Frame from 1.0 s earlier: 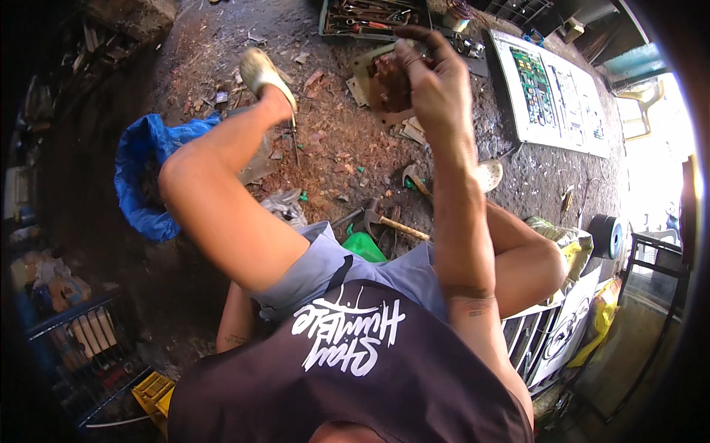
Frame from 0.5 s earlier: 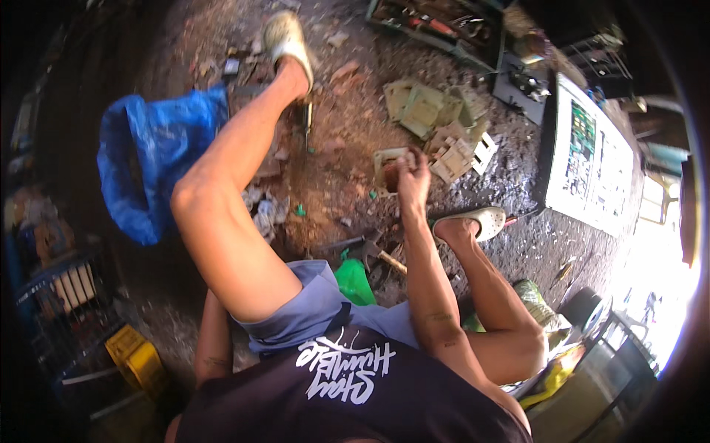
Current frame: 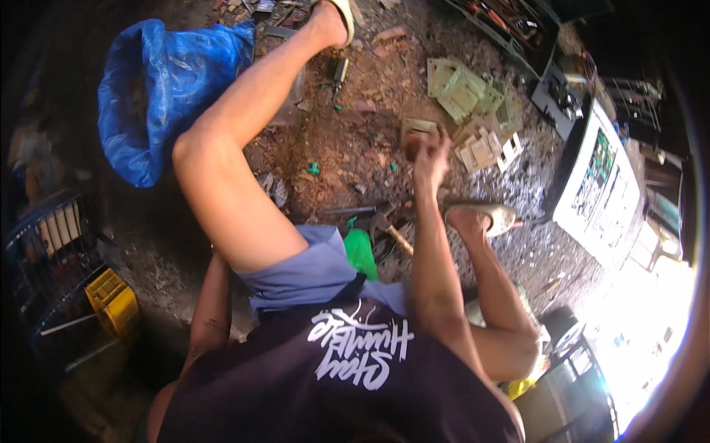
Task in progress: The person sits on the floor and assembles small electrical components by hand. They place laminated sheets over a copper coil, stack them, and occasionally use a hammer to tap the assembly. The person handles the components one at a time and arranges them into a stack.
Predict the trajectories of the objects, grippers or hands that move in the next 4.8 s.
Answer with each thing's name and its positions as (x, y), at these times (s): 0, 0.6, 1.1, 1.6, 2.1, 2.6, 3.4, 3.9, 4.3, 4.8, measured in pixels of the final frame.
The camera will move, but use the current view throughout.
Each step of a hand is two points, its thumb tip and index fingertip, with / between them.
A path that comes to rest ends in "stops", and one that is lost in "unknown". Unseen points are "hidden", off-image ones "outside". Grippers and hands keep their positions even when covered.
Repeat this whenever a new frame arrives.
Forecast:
small transformer with copper coil and laminated core: (418, 141) (408, 141) (398, 148) (429, 157) (411, 163) (390, 147) (401, 142) (385, 130) (405, 126) (405, 126)
wooden-handled hammer with dark head: (394, 231) (394, 231) (394, 231) (394, 231) (394, 231) (394, 231) (394, 231) (389, 225) (398, 231) (437, 224)
left hand: (235, 188)/(225, 181) (311, 132)/(304, 115) (288, 129)/(279, 115) (166, 111)/(163, 98) (444, 343)/(459, 318) (425, 393)/(443, 375) (353, 140)/(349, 134) (377, 143)/(363, 137) (390, 137)/(381, 132) (386, 131)/(370, 114)
right hand: (435, 131)/(453, 122) (412, 137)/(413, 130) (404, 140)/(407, 131) (446, 154)/(459, 146) (421, 159)/(435, 151) (392, 151)/(415, 146) (370, 205)/(377, 194) (399, 235)/(399, 235) (401, 243)/(406, 239) (416, 231)/(421, 231)

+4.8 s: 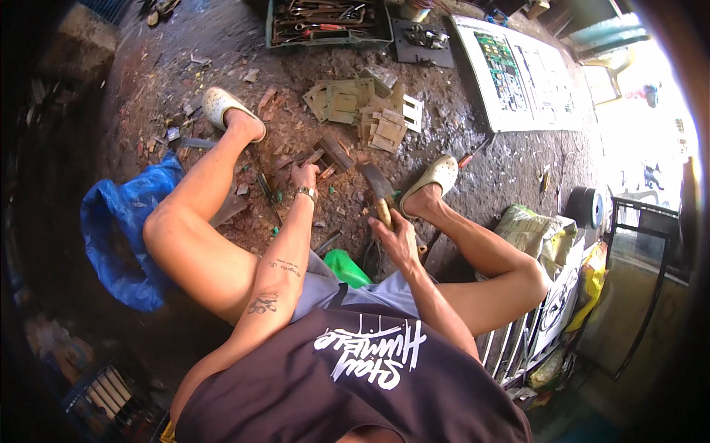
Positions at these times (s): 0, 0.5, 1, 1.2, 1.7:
wooden-handled hammer with dark head: (382, 205) (369, 192) (401, 200) (362, 192) (388, 196)
left hand: (315, 171)/(298, 167) (321, 176)/(313, 165) (311, 183)/(299, 169) (311, 180)/(299, 158) (306, 182)/(308, 156)
right hand: (372, 222)/(380, 221) (370, 206)/(374, 204) (369, 205)/(368, 200) (361, 211)/(359, 210) (366, 218)/(369, 219)

